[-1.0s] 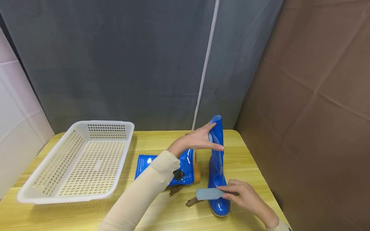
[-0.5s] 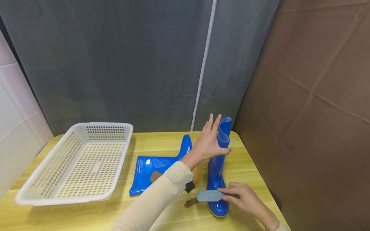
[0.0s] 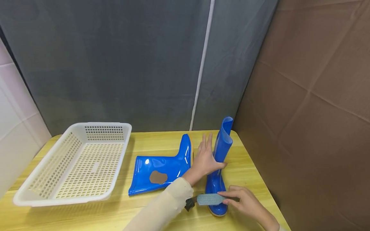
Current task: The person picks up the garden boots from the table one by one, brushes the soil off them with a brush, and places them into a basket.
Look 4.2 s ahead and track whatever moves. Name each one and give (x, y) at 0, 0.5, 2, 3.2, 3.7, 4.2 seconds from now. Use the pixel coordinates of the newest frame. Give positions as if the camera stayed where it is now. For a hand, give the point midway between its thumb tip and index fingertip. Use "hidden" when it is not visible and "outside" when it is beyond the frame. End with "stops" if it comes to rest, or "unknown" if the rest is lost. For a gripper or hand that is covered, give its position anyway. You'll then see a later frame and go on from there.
blue rubber boot: (219, 164) (219, 165) (209, 144) (181, 130) (170, 128) (158, 126)
gray-blue scrub brush: (215, 199) (213, 200) (212, 192) (208, 192) stops
left hand: (211, 148) (208, 163) (196, 142) (167, 126) (155, 123) (142, 121)
right hand: (212, 196) (210, 196) (208, 190) (205, 191) stops

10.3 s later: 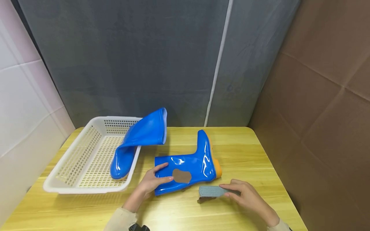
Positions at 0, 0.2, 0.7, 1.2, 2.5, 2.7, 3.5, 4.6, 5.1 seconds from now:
blue rubber boot: (192, 167) (193, 168) (194, 166) (197, 160) (200, 155) (199, 157) (196, 162) stops
gray-blue scrub brush: (217, 191) (217, 191) (219, 187) (220, 186) (222, 184) (222, 185) (223, 184) (217, 156) (213, 161)
left hand: (163, 169) (164, 171) (166, 169) (169, 160) (186, 149) (183, 152) (179, 160) (178, 167) (176, 165)
right hand: (214, 189) (214, 189) (216, 186) (217, 185) (219, 184) (219, 184) (221, 183) (214, 155) (210, 160)

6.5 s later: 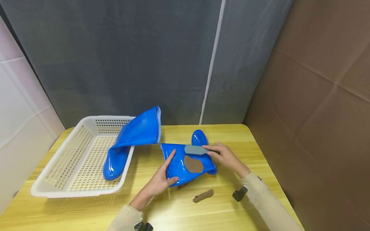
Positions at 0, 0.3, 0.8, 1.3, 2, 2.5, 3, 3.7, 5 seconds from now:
gray-blue scrub brush: (200, 150) (199, 157) (200, 156) (197, 162) (200, 156) (201, 170) (203, 159) (205, 161) (204, 170)
right hand: (198, 149) (196, 156) (198, 154) (195, 159) (198, 155) (199, 167) (200, 158) (202, 160) (201, 167)

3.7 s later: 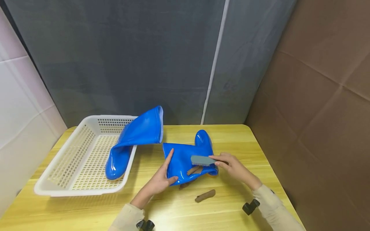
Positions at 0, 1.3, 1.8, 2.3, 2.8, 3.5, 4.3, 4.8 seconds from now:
blue rubber boot: (190, 160) (190, 159) (191, 160) (192, 158) (197, 153) (214, 148) stops
gray-blue scrub brush: (207, 161) (206, 170) (209, 183) (211, 186) (213, 187) stops
left hand: (168, 162) (168, 161) (168, 161) (169, 159) (177, 145) (214, 116) (231, 126) (227, 135)
right hand: (204, 160) (203, 168) (207, 178) (209, 181) (211, 182) stops

